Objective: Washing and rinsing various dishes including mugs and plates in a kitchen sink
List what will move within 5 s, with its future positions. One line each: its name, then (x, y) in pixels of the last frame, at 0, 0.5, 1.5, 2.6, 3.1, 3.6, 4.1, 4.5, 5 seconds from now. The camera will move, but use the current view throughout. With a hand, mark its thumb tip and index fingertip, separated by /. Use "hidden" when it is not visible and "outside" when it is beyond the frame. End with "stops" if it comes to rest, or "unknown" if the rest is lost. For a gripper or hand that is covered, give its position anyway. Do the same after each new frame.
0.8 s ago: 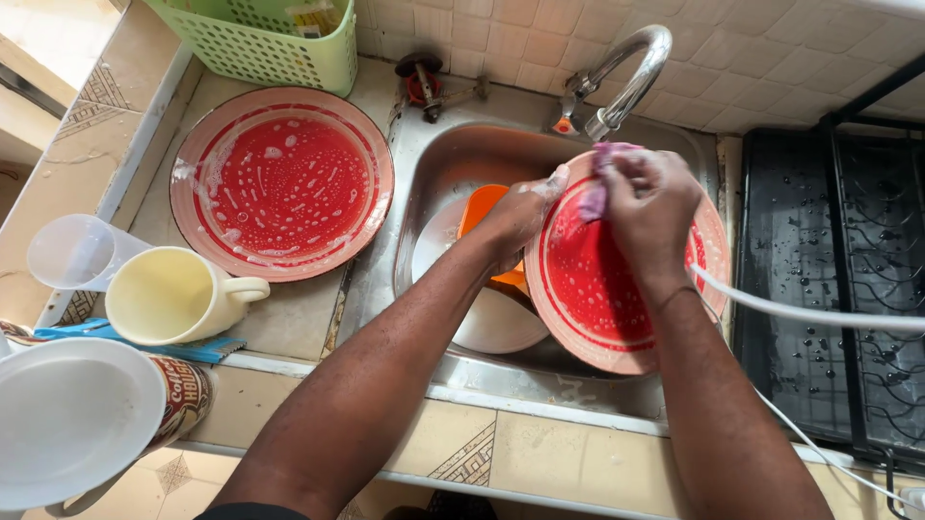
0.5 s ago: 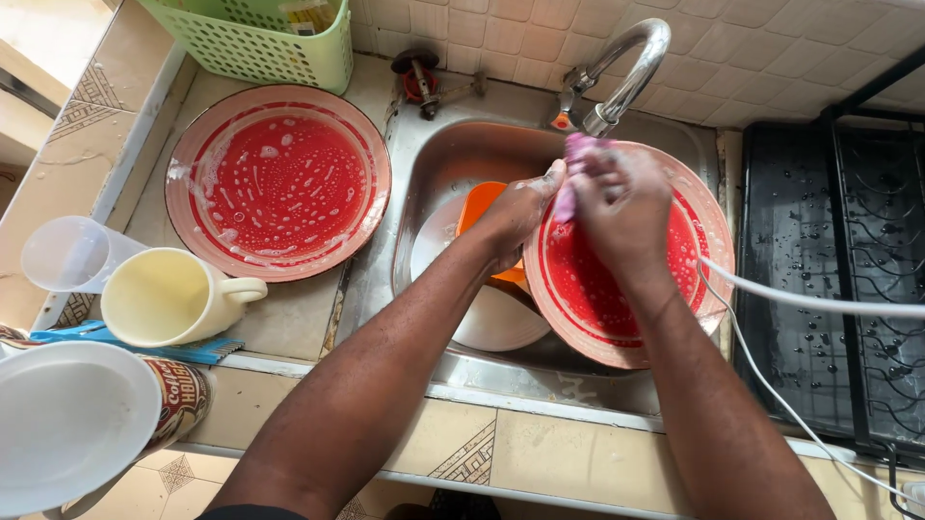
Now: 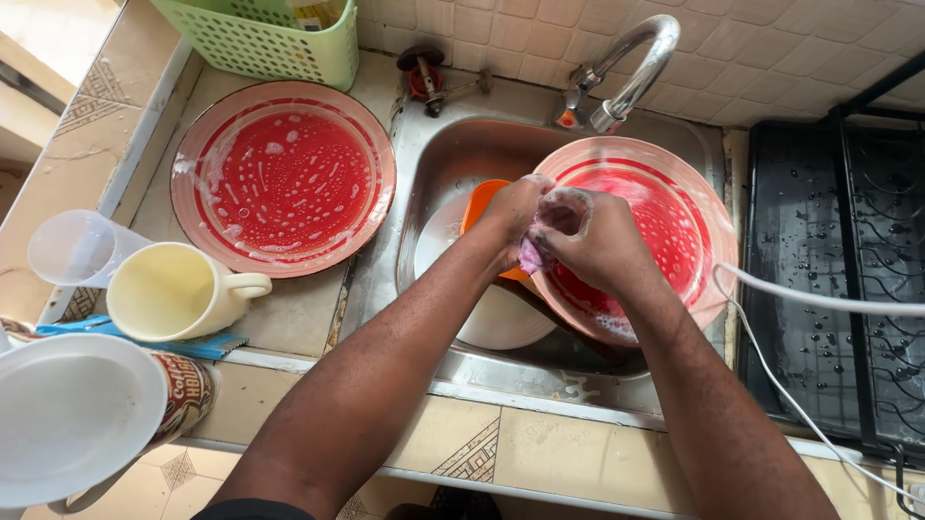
red plate with pink rim: (632, 240) (603, 209) (628, 252) (634, 257) (636, 260) (636, 255) (638, 264) (628, 249) (602, 220)
purple dishcloth: (536, 248) (561, 287) (633, 163) (630, 160) (634, 153) (566, 200) (546, 262) (548, 281) (620, 296)
left hand: (552, 182)/(563, 201) (538, 169)/(547, 169) (566, 178)/(578, 194) (577, 172)/(585, 196) (582, 174)/(591, 200) (575, 156)/(594, 195) (574, 191)/(581, 214) (562, 194)/(567, 197) (548, 173)/(559, 177)
right hand: (534, 237)/(537, 216) (577, 277)/(569, 262) (641, 166)/(643, 163) (634, 172)/(637, 162) (640, 169)/(642, 155) (571, 202)/(570, 189) (552, 246)/(552, 235) (553, 273)/(551, 265) (625, 291)/(624, 286)

